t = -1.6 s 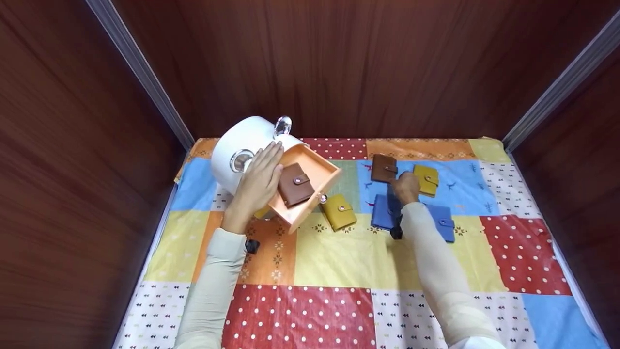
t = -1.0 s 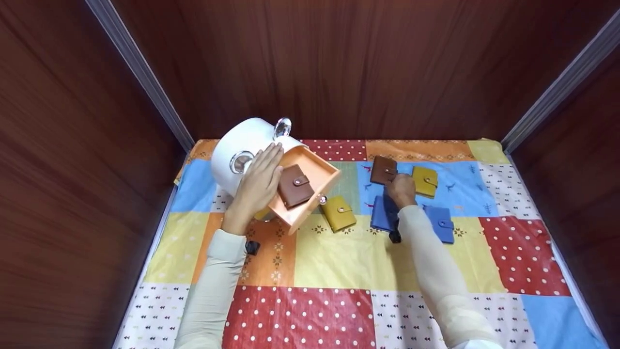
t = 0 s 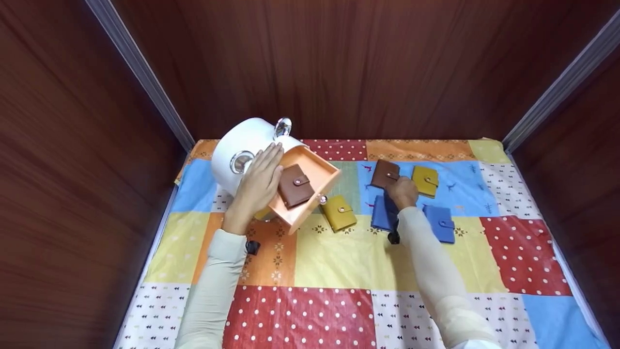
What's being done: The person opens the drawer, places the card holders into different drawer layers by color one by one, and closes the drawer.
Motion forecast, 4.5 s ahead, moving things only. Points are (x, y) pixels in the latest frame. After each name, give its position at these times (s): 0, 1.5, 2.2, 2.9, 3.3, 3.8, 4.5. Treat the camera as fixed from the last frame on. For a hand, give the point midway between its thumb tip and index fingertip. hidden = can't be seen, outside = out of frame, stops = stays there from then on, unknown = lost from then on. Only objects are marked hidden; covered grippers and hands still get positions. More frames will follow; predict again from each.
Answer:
brown card holder: (386, 174) (384, 176) (383, 179) (382, 177) (382, 173) (380, 168) (380, 164)
right hand: (397, 187) (395, 175) (394, 175) (396, 170) (396, 168) (395, 161) (395, 156)

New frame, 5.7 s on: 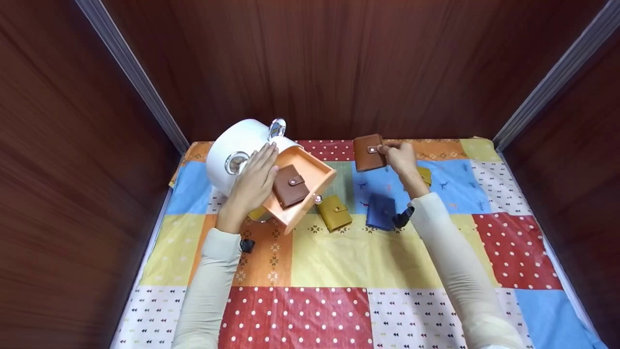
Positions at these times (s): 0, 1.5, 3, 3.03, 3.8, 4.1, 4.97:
brown card holder: (369, 152) (353, 149) (328, 149) (327, 149) (312, 158) (308, 162) (301, 168)
right hand: (384, 144) (368, 139) (343, 138) (342, 138) (326, 146) (322, 151) (314, 156)

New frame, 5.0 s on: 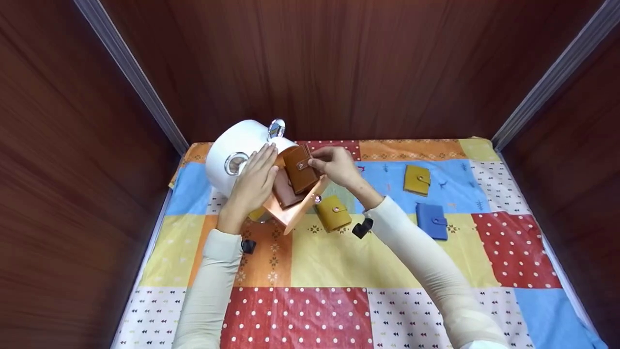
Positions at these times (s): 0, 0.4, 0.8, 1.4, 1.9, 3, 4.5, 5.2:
right hand: (314, 156) (315, 155) (320, 157) (322, 159) (328, 157) (328, 192) (319, 199) (314, 195)

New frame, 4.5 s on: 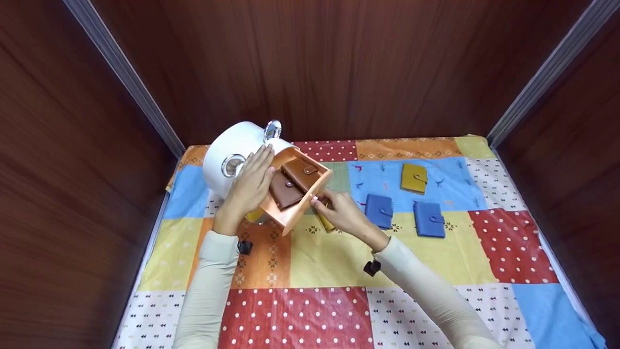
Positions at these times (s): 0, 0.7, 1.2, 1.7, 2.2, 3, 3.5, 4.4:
peach-orange drawer: (294, 188) (291, 185) (288, 182) (285, 178) (281, 175) (279, 169) stops
right hand: (317, 200) (311, 196) (304, 189) (298, 185) (293, 180) (285, 175) stops

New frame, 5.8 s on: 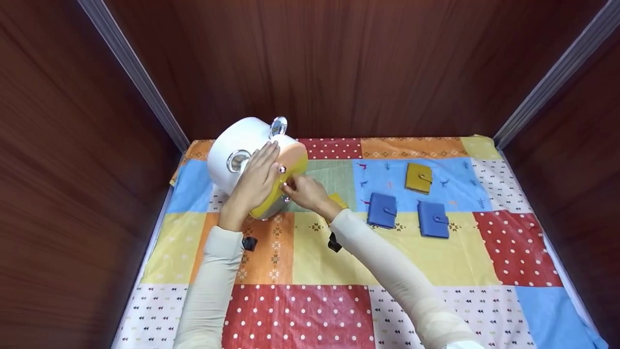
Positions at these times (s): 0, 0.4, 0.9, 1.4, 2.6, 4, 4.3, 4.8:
yellow drawer: (278, 185) (279, 185) (280, 186) (284, 187) (291, 190) (296, 194) stops
right hand: (289, 184) (290, 184) (291, 185) (295, 187) (310, 198) (323, 209) stops

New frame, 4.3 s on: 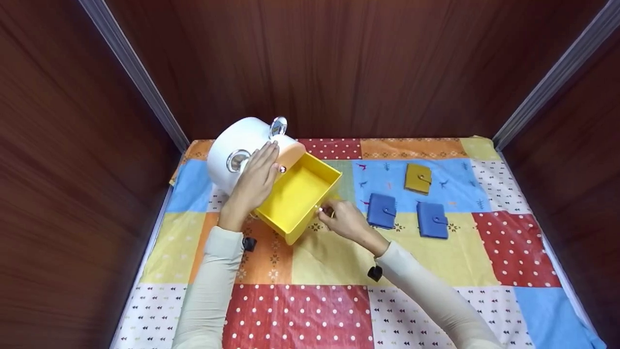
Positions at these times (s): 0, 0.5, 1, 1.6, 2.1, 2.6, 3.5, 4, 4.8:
yellow card holder: (331, 212) (331, 212) (331, 212) (331, 212) (336, 215) (334, 215) (337, 213) (347, 201) (359, 184)
right hand: (323, 210) (324, 207) (344, 196) (349, 195) (347, 201) (344, 203) (349, 199) (358, 191) (370, 173)

